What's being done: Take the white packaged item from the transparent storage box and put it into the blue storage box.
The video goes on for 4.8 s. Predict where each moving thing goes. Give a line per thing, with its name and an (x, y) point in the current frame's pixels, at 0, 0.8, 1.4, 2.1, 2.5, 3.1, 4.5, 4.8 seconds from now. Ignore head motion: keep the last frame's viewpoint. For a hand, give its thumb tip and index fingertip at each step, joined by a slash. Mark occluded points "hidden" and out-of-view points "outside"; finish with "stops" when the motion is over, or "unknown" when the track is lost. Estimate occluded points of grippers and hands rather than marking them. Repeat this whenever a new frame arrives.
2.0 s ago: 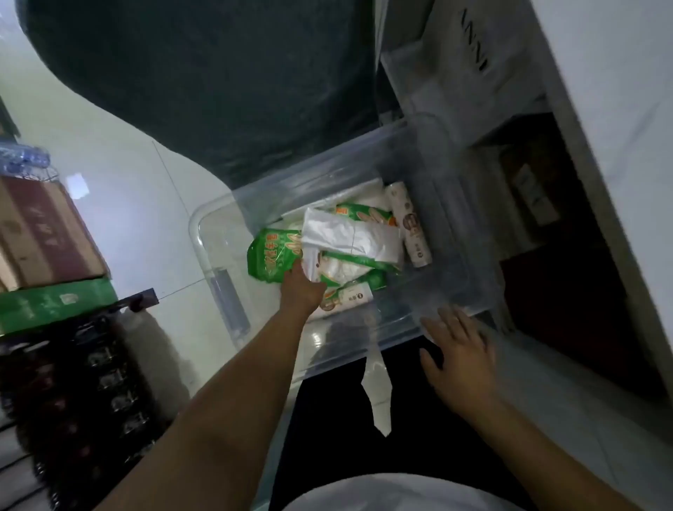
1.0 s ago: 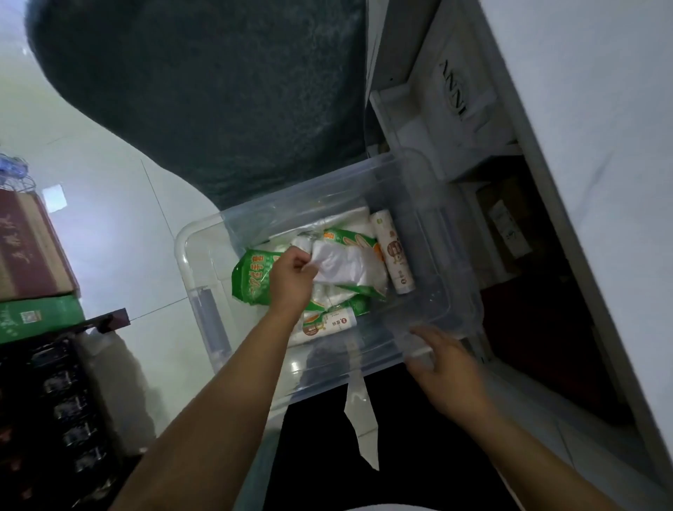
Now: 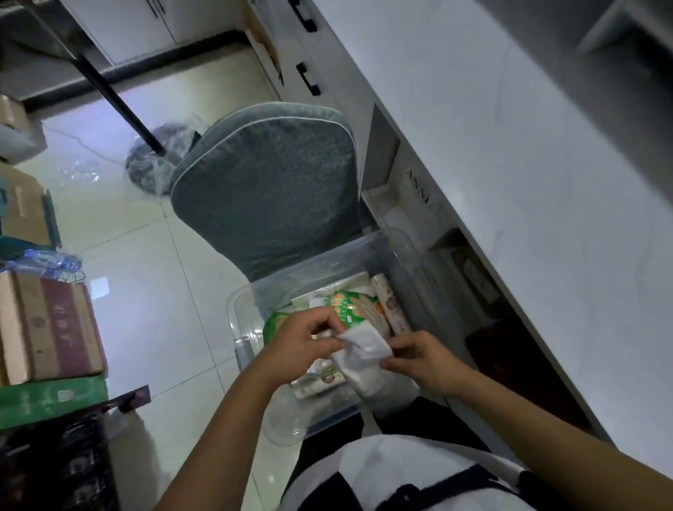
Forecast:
white banded bundle of plastic bags: (368, 363) (412, 388) (428, 385) outside outside outside outside outside
translucent bundle of plastic bags: (334, 289) (349, 285) (350, 283) outside outside outside outside outside
left hand: (343, 345)/(342, 339) (335, 300)/(337, 288) (339, 289)/(346, 279) outside outside outside unknown
right hand: (378, 364)/(374, 361) (419, 389)/(415, 384) (434, 390)/(430, 386) outside outside outside outside outside

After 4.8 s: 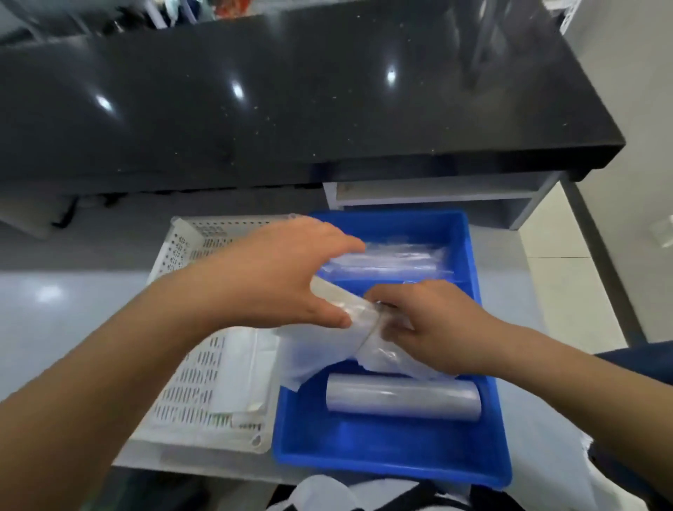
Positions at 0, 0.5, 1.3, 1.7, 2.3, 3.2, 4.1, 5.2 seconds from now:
white banded bundle of plastic bags: (363, 332) (374, 363) (381, 293) (379, 325) (378, 309) (377, 311) (386, 300) (386, 305)
translucent bundle of plastic bags: (360, 336) (373, 370) (381, 298) (379, 330) (377, 313) (377, 316) (385, 306) (386, 308)
left hand: (357, 318)/(377, 244) (335, 351)/(354, 344) (331, 312)/(360, 292) (335, 312)/(363, 307) (333, 318)/(349, 293) (345, 309)/(366, 276) (353, 312)/(365, 277) (354, 289)/(360, 281)
right hand: (382, 321)/(360, 307) (414, 379)/(401, 347) (442, 323)/(424, 302) (429, 325)/(414, 308) (437, 302)/(430, 282) (419, 312)/(423, 293) (429, 314)/(432, 309) (437, 279)/(440, 281)

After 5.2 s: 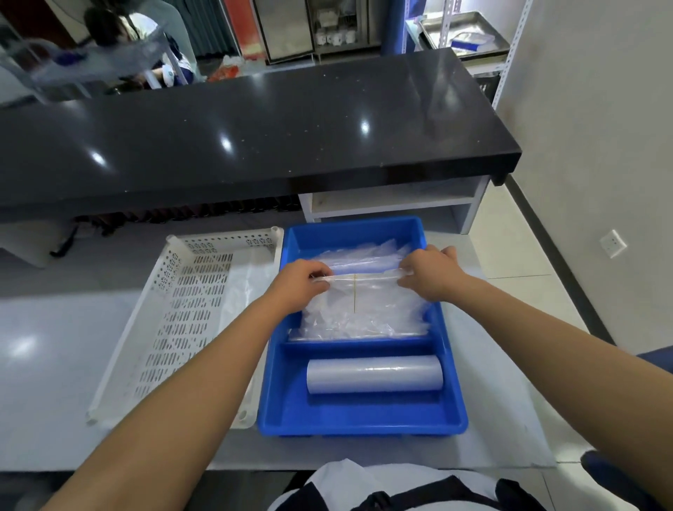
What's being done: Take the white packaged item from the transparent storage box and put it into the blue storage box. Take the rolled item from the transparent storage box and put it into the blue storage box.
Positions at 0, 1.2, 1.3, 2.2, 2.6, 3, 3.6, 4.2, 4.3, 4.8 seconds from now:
left hand: (328, 284)/(333, 278) (193, 475)/(164, 415) outside/(71, 482) outside outside outside outside outside outside outside
right hand: (398, 271)/(401, 274) (193, 485)/(218, 402) outside/(128, 456) outside outside outside outside outside outside outside

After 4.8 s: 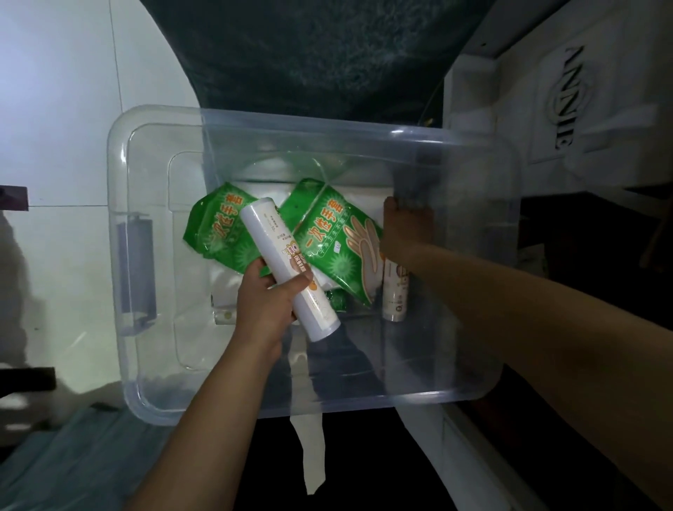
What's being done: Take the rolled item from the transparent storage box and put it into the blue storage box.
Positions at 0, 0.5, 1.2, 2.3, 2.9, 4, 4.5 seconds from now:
white roll with orange label: (289, 269) (289, 274) (271, 298) hidden hidden outside outside
white roll with brown label: (396, 266) (392, 274) (429, 286) hidden outside outside outside
left hand: (312, 273)/(282, 254) (310, 283)/(281, 258) (292, 337)/(268, 261) unknown
right hand: (383, 231)/(394, 207) (373, 238)/(385, 214) (408, 308)/(438, 275) unknown

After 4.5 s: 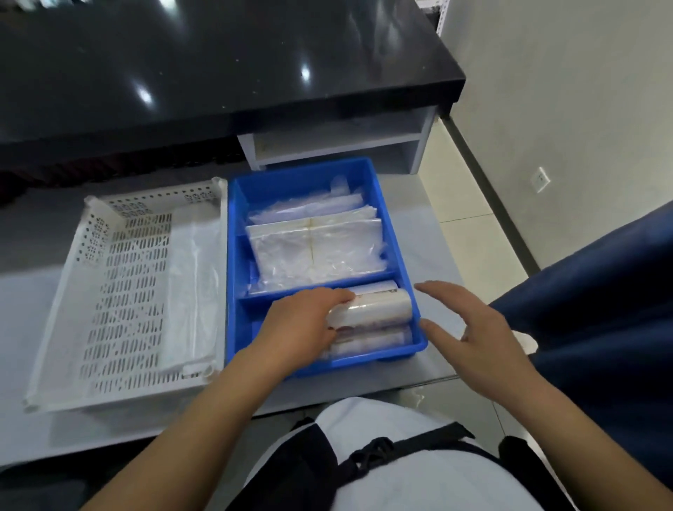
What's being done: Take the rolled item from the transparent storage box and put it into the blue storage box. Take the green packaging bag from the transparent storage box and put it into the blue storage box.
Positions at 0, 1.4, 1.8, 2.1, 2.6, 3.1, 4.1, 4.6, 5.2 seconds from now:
white roll with orange label: (345, 313) (329, 350) hidden hidden hidden hidden hidden hidden hidden
left hand: (338, 325)/(354, 284) (291, 390)/(272, 320) outside outside outside outside outside outside outside
right hand: (420, 321)/(412, 284) (344, 354)/(344, 315) outside outside outside outside outside outside outside

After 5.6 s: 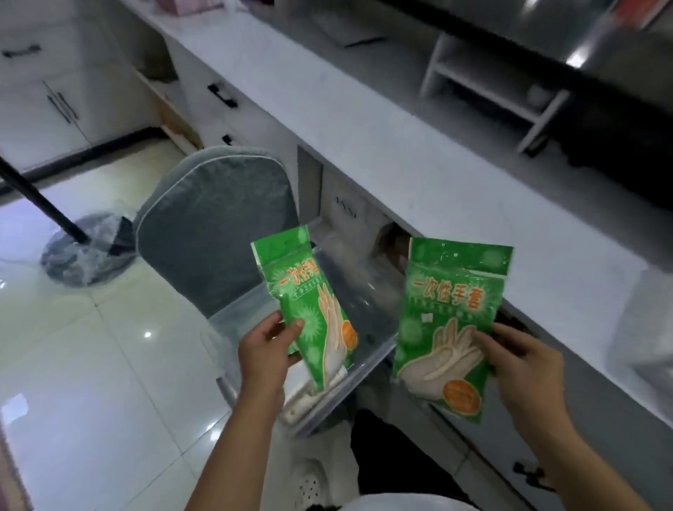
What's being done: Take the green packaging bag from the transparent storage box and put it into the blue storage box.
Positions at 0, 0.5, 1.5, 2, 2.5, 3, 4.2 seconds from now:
green glove packet with price sticker: (450, 325) outside (550, 279) (544, 274) (549, 279) (630, 266) outside
green glove packet: (308, 308) (509, 270) (563, 271) (554, 268) (558, 274) (644, 257) outside
left hand: (301, 325)/(296, 310) (490, 273)/(489, 254) (538, 244)/(532, 244) (534, 256)/(534, 237) (534, 257)/(534, 247) (604, 240)/(604, 228) outside
right hand: (471, 334)/(475, 325) outside (618, 275)/(615, 268) (595, 275)/(596, 266) (592, 277)/(590, 277) outside/(667, 269) outside

